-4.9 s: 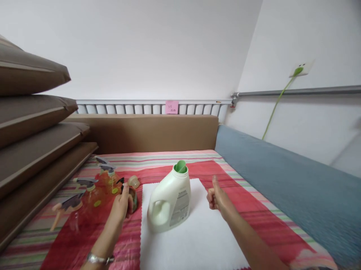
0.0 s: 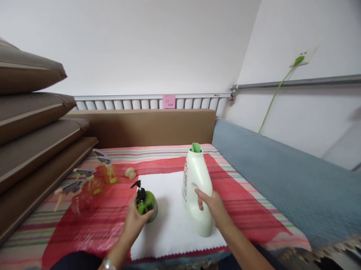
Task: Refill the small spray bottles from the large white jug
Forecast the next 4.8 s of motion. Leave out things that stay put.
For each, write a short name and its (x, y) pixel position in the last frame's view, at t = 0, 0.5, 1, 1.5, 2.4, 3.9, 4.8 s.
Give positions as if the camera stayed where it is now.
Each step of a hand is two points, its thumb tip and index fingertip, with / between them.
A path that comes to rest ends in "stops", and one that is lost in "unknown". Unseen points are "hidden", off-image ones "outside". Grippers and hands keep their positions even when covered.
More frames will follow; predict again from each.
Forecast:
large white jug: (197, 191) (211, 194) (213, 195) (213, 196) (214, 195) (225, 212) (211, 203)
round green bottle: (147, 206) (158, 198) (159, 200) (157, 200) (157, 200) (159, 196) (158, 197)
black pump head with tube: (139, 189) (154, 183) (153, 183) (148, 176) (132, 205) (123, 203) (123, 203)
left hand: (151, 208)/(140, 193) (162, 201)/(152, 186) (159, 186)/(156, 183) (154, 176)/(151, 174) (139, 200)/(137, 206) (164, 203)/(156, 187) (163, 203)/(155, 188)
right hand: (195, 189)/(203, 205) (212, 199)/(220, 216) (213, 202)/(220, 219) (213, 203)/(220, 219) (214, 203)/(218, 212) (218, 196)/(219, 193) (199, 192)/(198, 187)

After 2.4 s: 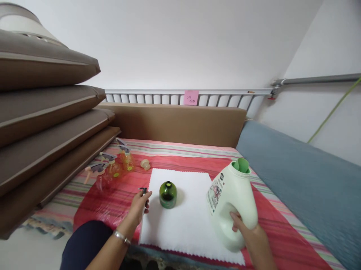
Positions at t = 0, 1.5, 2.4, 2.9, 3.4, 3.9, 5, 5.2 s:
large white jug: (232, 204) (245, 226) (228, 212) (227, 207) (225, 205) stops
black pump head with tube: (144, 193) (137, 189) stops
left hand: (152, 190)/(149, 195) (175, 198)/(168, 182) stops
right hand: (231, 212)/(235, 224) (239, 207)/(240, 203) (215, 197)/(215, 191) (212, 191)/(212, 184) (210, 189)/(211, 182) (209, 188)/(210, 181) stops

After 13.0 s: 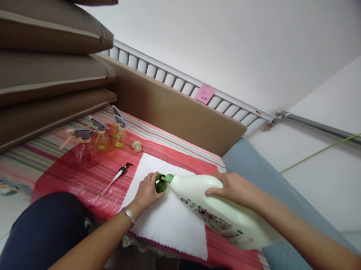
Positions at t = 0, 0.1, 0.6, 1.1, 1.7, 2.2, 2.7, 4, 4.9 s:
large white jug: (216, 210) (216, 210) (216, 210) (216, 210) (216, 210) (216, 210) (216, 214) (208, 181) (203, 183)
right hand: (207, 190)/(209, 184) (207, 190)/(209, 184) (207, 191)/(208, 184) (206, 190)/(208, 183) (206, 190)/(208, 183) (206, 190)/(208, 183) (207, 194)/(206, 187) (213, 188)/(213, 191) (206, 191)/(205, 192)

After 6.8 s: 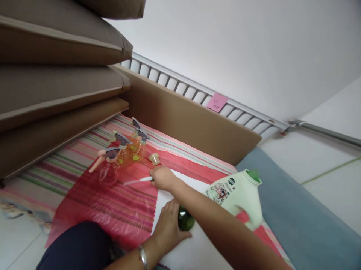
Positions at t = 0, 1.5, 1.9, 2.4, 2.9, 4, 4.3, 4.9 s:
black pump head with tube: (151, 178) (196, 205) stops
right hand: (153, 182)/(153, 178) (205, 197)/(198, 192) (192, 208)/(190, 198) (191, 208)/(191, 199) (192, 211)/(192, 199) (191, 210)/(190, 197) (190, 209)/(189, 198) (189, 208)/(188, 199)

